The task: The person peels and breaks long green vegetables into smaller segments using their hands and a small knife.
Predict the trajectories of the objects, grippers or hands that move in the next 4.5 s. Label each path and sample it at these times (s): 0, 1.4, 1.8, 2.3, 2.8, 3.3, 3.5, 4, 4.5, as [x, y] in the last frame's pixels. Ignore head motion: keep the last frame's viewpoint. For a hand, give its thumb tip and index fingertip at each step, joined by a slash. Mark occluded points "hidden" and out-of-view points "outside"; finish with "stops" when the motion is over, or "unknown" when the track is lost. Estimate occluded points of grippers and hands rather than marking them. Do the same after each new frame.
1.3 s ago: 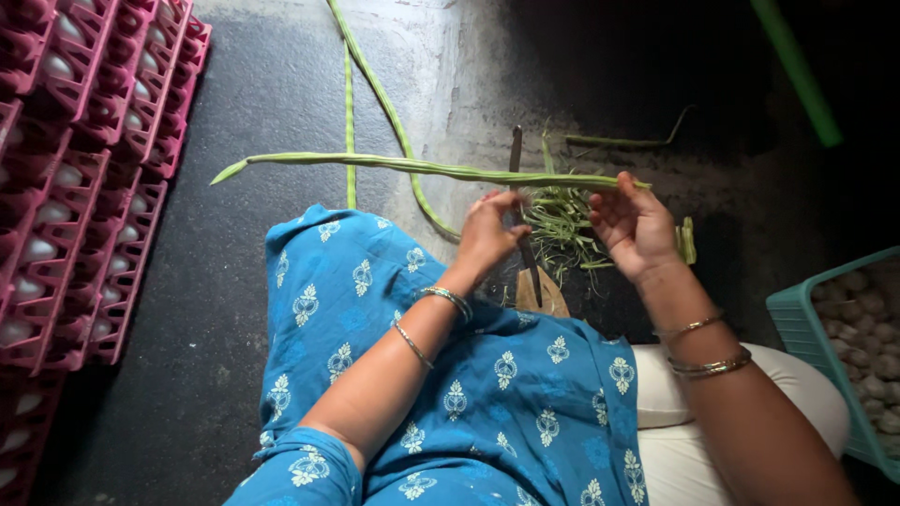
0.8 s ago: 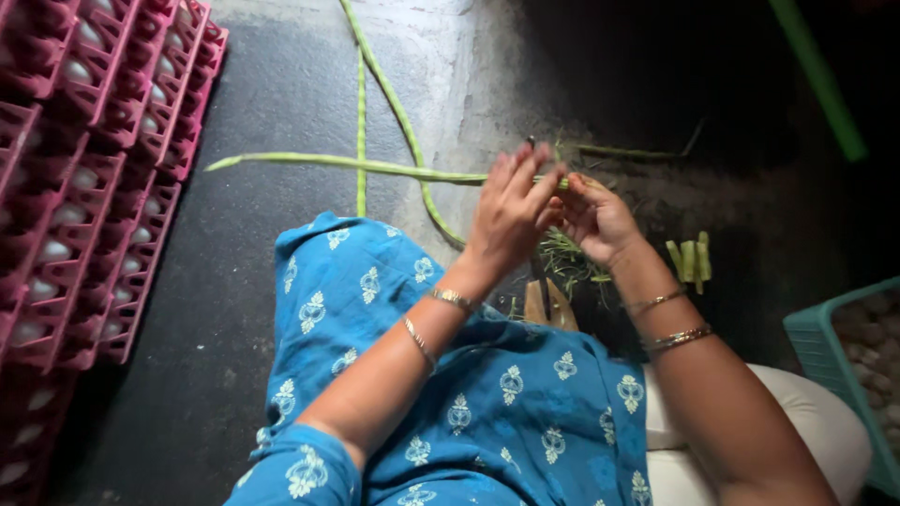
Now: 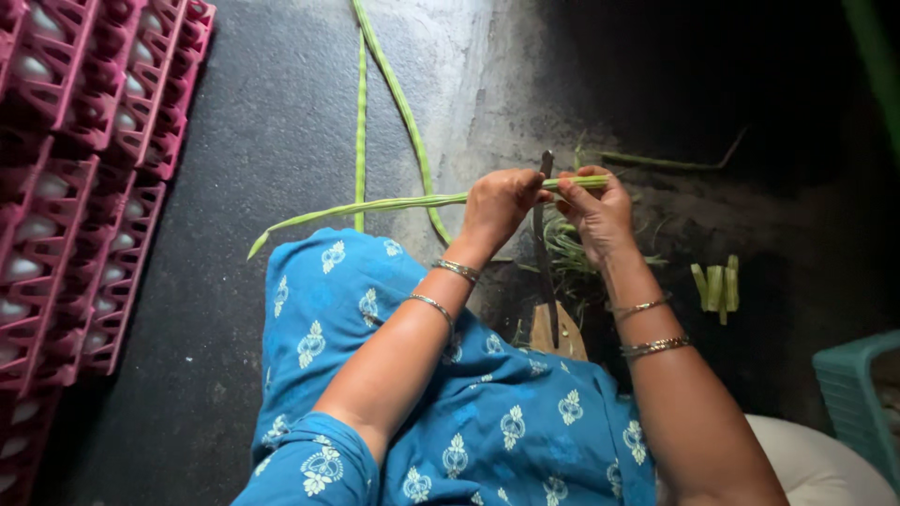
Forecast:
long green drumstick pod: [419, 201] [412, 218] [412, 231] [426, 235] [439, 229] [418, 246] [418, 248] [416, 245] [409, 238]
short green drumstick segment: hidden hidden hidden hidden [631, 248] [606, 260] [623, 263] [628, 267] [638, 255]
left hand: [547, 191]/[531, 188] [537, 200]/[526, 193] [535, 213]/[522, 205] [550, 214]/[542, 205] [608, 250]/[598, 233] [607, 236]/[594, 226] [616, 245]/[598, 243] [626, 258]/[600, 264] [634, 266]/[612, 261]
right hand: [566, 177]/[579, 168] [551, 192]/[567, 184] [545, 201]/[563, 194] [578, 191]/[580, 191] [635, 255]/[629, 228] [613, 255]/[607, 229] [633, 252]/[616, 238] [640, 250]/[628, 243] [652, 241]/[637, 231]

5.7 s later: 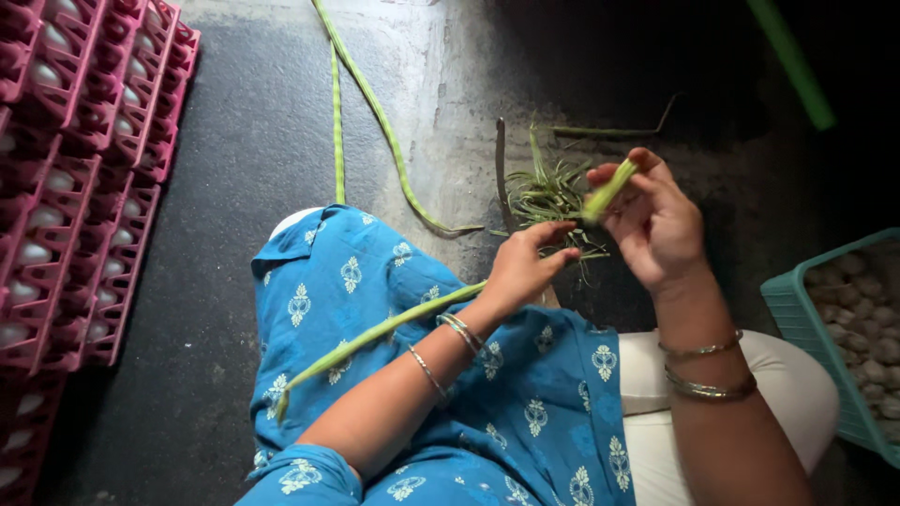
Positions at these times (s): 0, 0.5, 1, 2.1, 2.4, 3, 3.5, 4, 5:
long green drumstick pod: [418, 312] [395, 323] stops
short green drumstick segment: [609, 191] [573, 202] [551, 197] [573, 220] [550, 201] [546, 199] [544, 201] [545, 201] [565, 216]
left hand: [570, 250]/[572, 227] [527, 193]/[553, 196] [542, 210]/[559, 201] [562, 228]/[573, 219] [546, 212]/[556, 204] [544, 208]/[544, 197] [545, 209]/[543, 201] [545, 208]/[543, 200] [549, 221]/[575, 205]
right hand: [638, 172]/[634, 152] [593, 214]/[600, 185] [582, 221]/[587, 193] [618, 190]/[624, 190] [588, 220]/[589, 204] [572, 229]/[575, 214] [572, 226]/[575, 222] [569, 231]/[571, 221] [627, 195]/[631, 199]

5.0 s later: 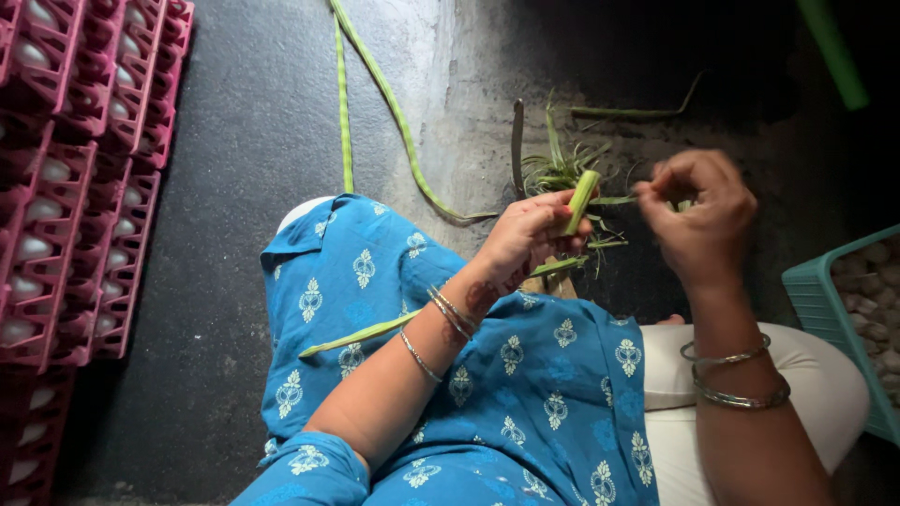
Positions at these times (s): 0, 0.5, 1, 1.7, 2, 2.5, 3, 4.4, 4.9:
short green drumstick segment: [579, 202] [568, 189] [558, 188] [572, 187] [597, 170] [609, 168] [584, 174] [549, 198] [552, 199]
left hand: [563, 208]/[590, 191] [534, 177]/[567, 176] [542, 181]/[564, 177] [518, 172]/[529, 163] [382, 130]/[367, 111] [398, 134]/[372, 113] [513, 167]/[509, 153] [548, 196]/[553, 194] [550, 197]/[558, 196]
right hand: [647, 181]/[651, 185] [591, 214]/[589, 183] [594, 210]/[590, 195] [582, 207]/[589, 177] [615, 192]/[612, 171] [620, 185]/[615, 167] [595, 194]/[597, 178] [577, 222]/[582, 218] [576, 222]/[579, 218]

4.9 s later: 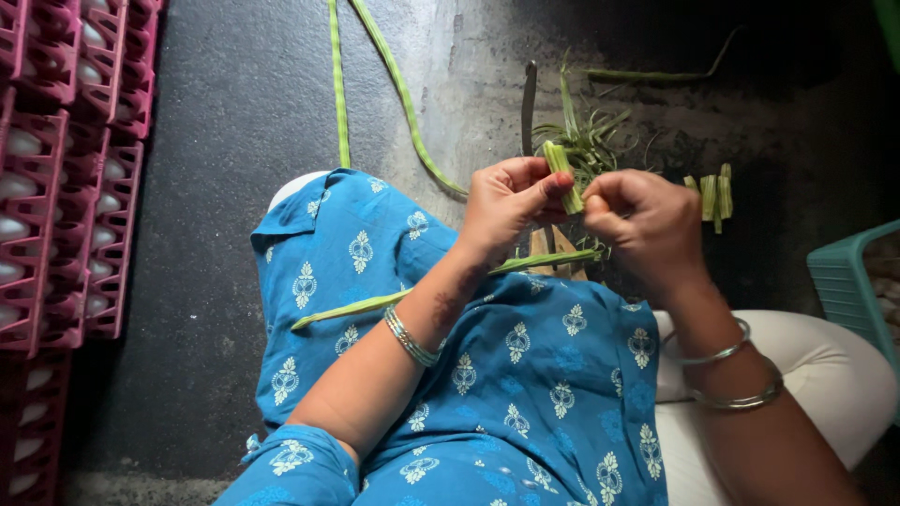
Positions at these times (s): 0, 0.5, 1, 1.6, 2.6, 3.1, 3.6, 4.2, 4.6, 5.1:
short green drumstick segment: [562, 177] [562, 174] [570, 178] [577, 189] [591, 218] [594, 225] [583, 204] [565, 177] [566, 182] [574, 180]
left hand: [561, 176]/[569, 174] [559, 173]/[568, 168] [569, 189]/[580, 168] [574, 197]/[591, 185] [586, 227]/[605, 219] [585, 236]/[606, 230] [573, 215]/[602, 194] [557, 185]/[568, 162] [563, 189]/[563, 164] [566, 190]/[579, 160]
right hand: [588, 202]/[592, 198] [594, 204]/[597, 192] [594, 208]/[606, 205] [606, 195]/[622, 193] [623, 186]/[667, 180] [666, 160]/[690, 170] [691, 148]/[695, 149] [595, 207]/[597, 192] [592, 207]/[599, 198] [634, 187]/[630, 175]

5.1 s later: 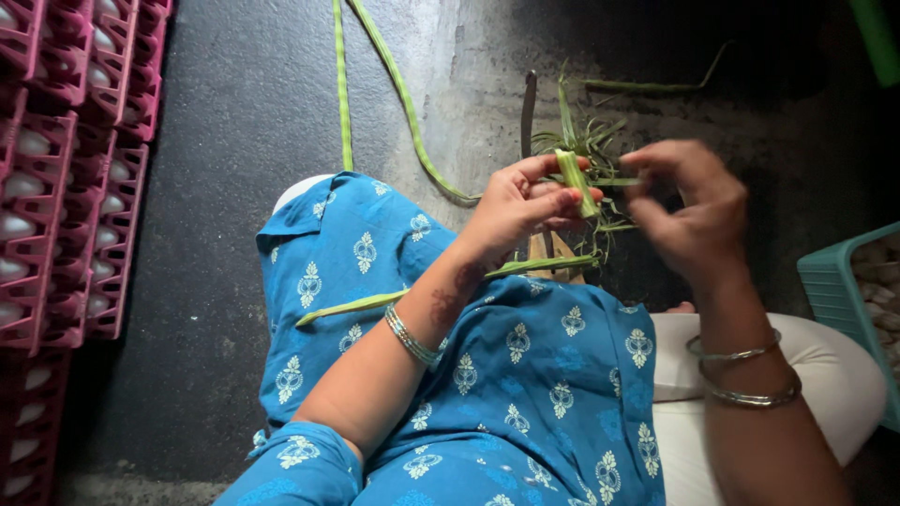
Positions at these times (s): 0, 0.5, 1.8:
short green drumstick segment: [577, 183] [568, 181] [586, 213]
left hand: [569, 192]/[581, 163] [565, 189]/[575, 158] [581, 223]/[603, 202]
right hand: [636, 190]/[633, 179] [594, 210]/[597, 195] [705, 142]/[711, 155]

